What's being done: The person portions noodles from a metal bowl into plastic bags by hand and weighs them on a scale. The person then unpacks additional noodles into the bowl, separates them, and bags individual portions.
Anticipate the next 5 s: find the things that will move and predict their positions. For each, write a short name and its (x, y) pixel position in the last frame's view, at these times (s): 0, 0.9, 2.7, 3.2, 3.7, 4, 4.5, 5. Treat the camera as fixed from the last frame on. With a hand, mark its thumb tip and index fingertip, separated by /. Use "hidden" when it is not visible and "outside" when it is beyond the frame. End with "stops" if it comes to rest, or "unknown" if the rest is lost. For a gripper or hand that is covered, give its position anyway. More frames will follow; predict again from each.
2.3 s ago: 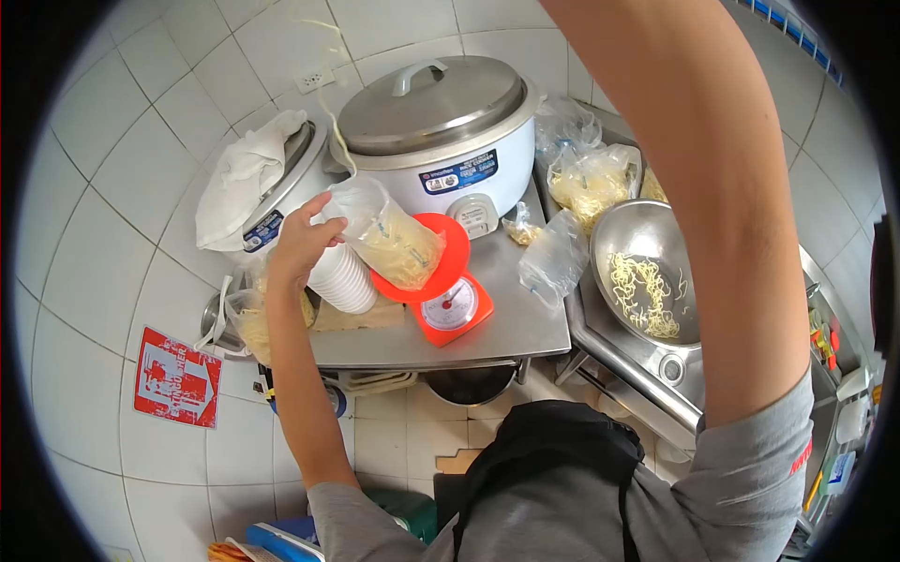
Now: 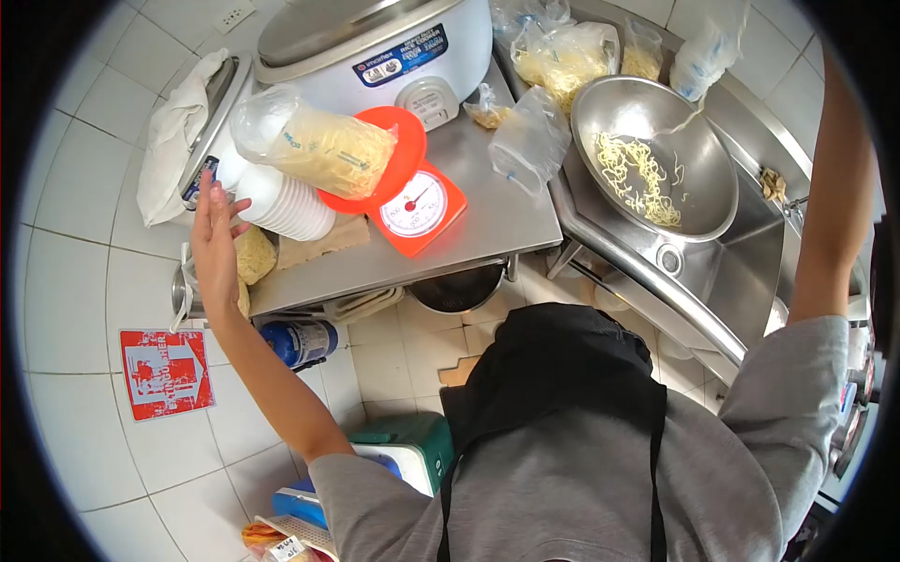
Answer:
small clear bag of noodles: (323, 146) (323, 146) (340, 129) (330, 137) (322, 144) stops
left hand: (217, 184)/(212, 171) (231, 178)/(221, 155) (385, 156)/(315, 117) unknown

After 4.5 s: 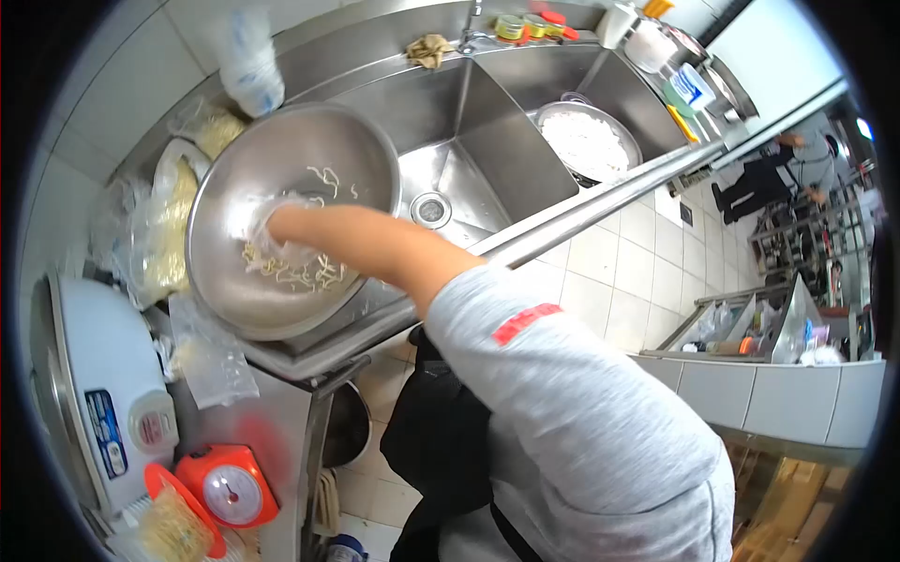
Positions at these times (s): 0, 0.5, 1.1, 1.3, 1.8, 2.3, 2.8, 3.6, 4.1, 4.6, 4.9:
small clear bag of noodles: (169, 531) (169, 531) (169, 531) (169, 531) (161, 530) (161, 541) (163, 542) (163, 542) (163, 542) (162, 544) (167, 549)
handful of loose noodles: hidden (297, 234) (162, 131) hidden hidden hidden hidden hidden hidden hidden hidden
handful of loose noodles: hidden hidden hidden hidden hidden hidden (293, 252) (193, 172) (87, 405) hidden hidden
left hand: (202, 557)/outside outside unknown
right hand: (274, 255)/(273, 252) (292, 232)/(288, 230) (134, 124)/(141, 116) unknown

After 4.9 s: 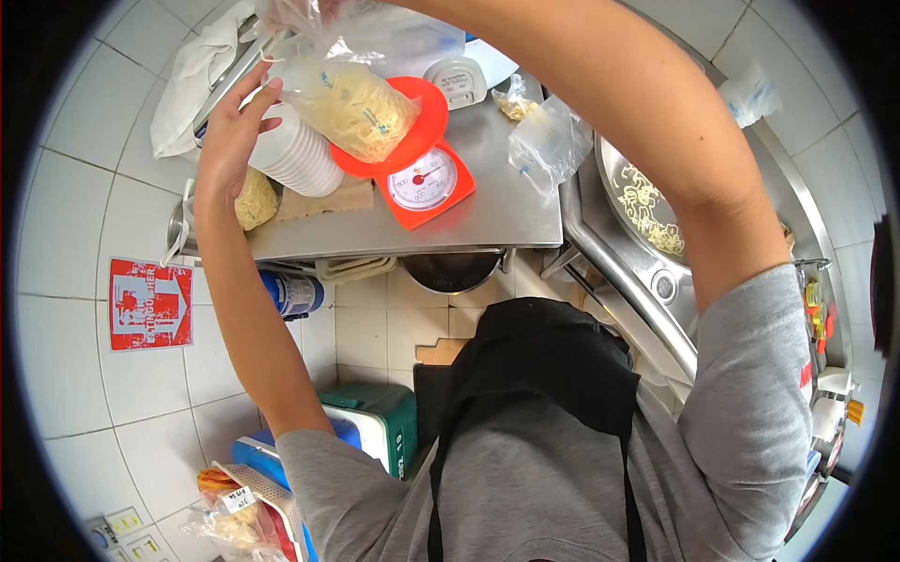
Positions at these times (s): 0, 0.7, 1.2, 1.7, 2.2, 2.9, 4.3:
small clear bag of noodles: (349, 104) (352, 102) (352, 102) (366, 94) (619, 4) (675, 75) (661, 82)
left hand: (277, 78)/(273, 64) (264, 96)/(253, 75) (283, 78)/(274, 63) (337, 50)/(317, 60) outside (684, 58)/(674, 54) (611, 133)/(615, 117)
right hand: (290, 30)/(298, 27) (291, 16)/(294, 11) outside (690, 153)/(686, 156) (685, 244)/(682, 240) (677, 263)/(673, 261) (641, 59)/(642, 63)

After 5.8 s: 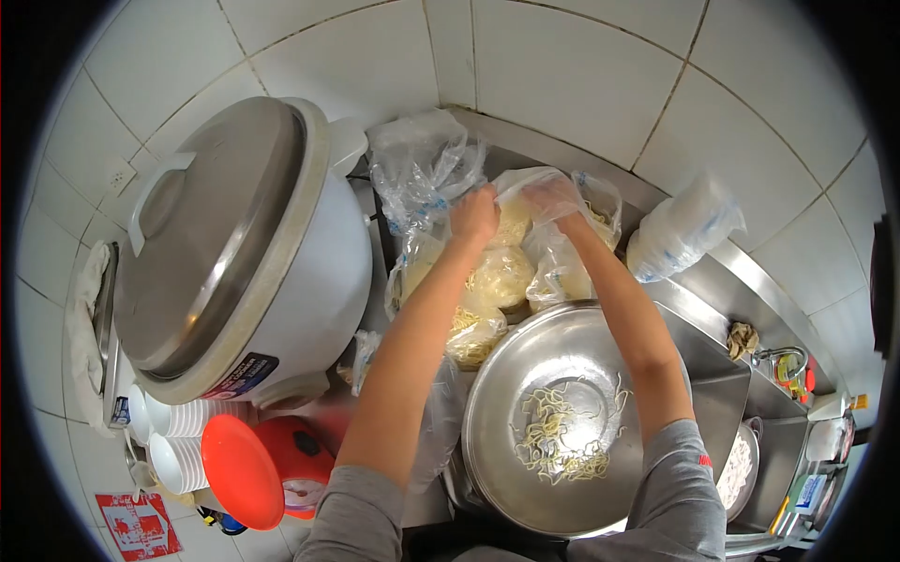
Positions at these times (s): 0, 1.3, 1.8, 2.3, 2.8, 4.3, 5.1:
large clear noodle packaging bag: (512, 219) (510, 221) (499, 219) (526, 202) (620, 157) (616, 418) (576, 445)
block of yellow noodles: (512, 222) (510, 222) (499, 222) (526, 204) (620, 157) (616, 418) (575, 448)
white plastic carrier bag: (520, 190) (493, 196) (466, 200) (453, 193) (523, 227) (498, 204) (493, 203)
left hand: (498, 210)/(491, 195) (474, 187)/(469, 195) (438, 199)/(442, 209) (426, 154)/(438, 165) (502, 220)/(507, 169) (474, 250)/(474, 249) (553, 454)/(560, 435)
right hand: (523, 195)/(525, 193) (510, 197)/(507, 203) (515, 201)/(510, 204) (580, 202)/(565, 188) (677, 207)/(638, 168) (661, 437)/(654, 415) (591, 466)/(591, 443)

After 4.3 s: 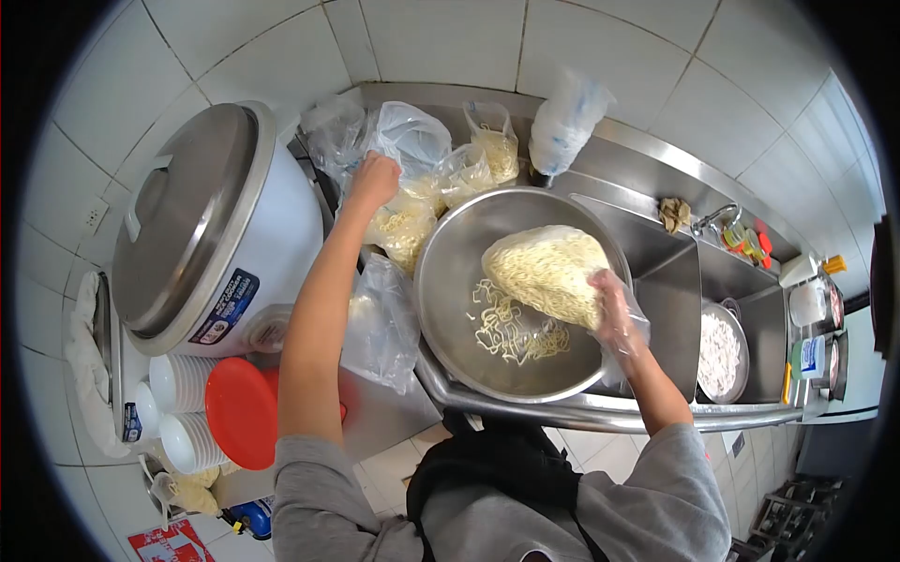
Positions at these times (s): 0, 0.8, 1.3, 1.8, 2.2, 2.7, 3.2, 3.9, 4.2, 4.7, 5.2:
large clear noodle packaging bag: (548, 274) (522, 284) (513, 291) (496, 322) (504, 312) (495, 306) (495, 285) (505, 253) (510, 260) (541, 275) (526, 282)
block of yellow noodles: (548, 274) (523, 281) (507, 297) (483, 331) (485, 328) (471, 323) (481, 301) (491, 263) (495, 270) (523, 284) (514, 289)
left hand: (393, 174)/(395, 175) (506, 324)/(502, 298) (514, 297)/(504, 287) (521, 296)/(516, 298) (532, 303)/(535, 300) (504, 286)/(521, 304) (524, 338)/(510, 350) (500, 308)/(490, 310) (495, 287)/(491, 264) (583, 279)/(564, 274) (538, 314)/(530, 292)
right hand: (595, 279)/(585, 266) (541, 320)/(531, 297) (542, 309)/(539, 277) (524, 317)/(525, 301) (556, 299)/(545, 285) (540, 282)/(539, 258) (535, 241)/(529, 240) (541, 239)/(537, 236) (542, 247)/(535, 248) (585, 245)/(578, 242) (556, 259)/(559, 257)

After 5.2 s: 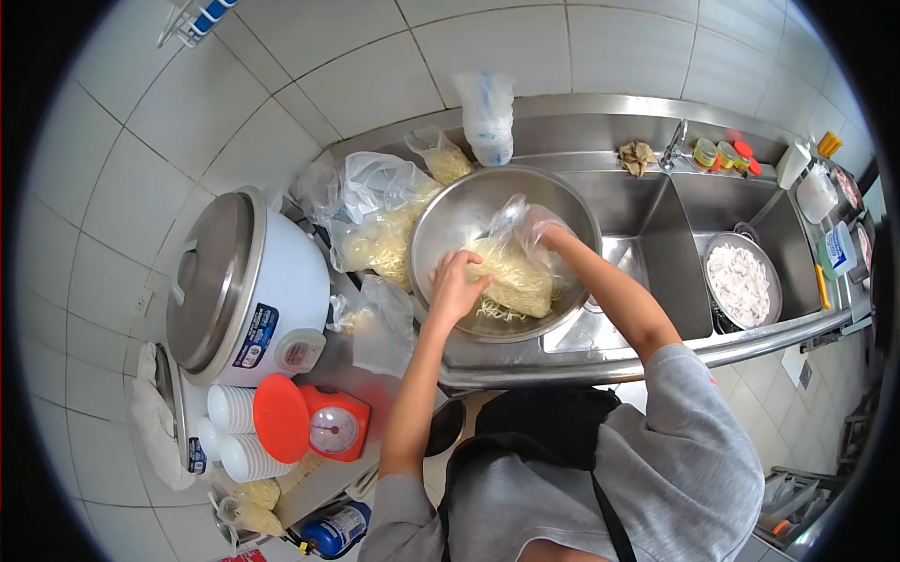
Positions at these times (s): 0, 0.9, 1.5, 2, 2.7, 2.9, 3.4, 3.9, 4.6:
large clear noodle packaging bag: (512, 267) (496, 254) (486, 238) (518, 143) (632, 276) (611, 312) (611, 312) (611, 312) hidden
block of yellow noodles: (512, 278) (495, 257) (488, 250) (512, 244) (512, 244) (512, 244) (512, 244) (510, 243) (481, 263)
left hand: (489, 281)/(476, 264) (468, 258)/(463, 269) (442, 224)/(450, 241) (464, 251)/(463, 262) (480, 278)/(475, 276) (494, 278)/(485, 277) (601, 259)/(588, 255) (473, 239)/(451, 238) (420, 228)/(436, 231)
right hand: (521, 236)/(526, 233) (510, 308)/(515, 303) (483, 175)/(492, 200) (587, 92)/(576, 94) (632, 255)/(648, 251) (587, 243)/(594, 240) (566, 205)/(579, 201) (512, 201)/(521, 201) (476, 239)/(491, 202)

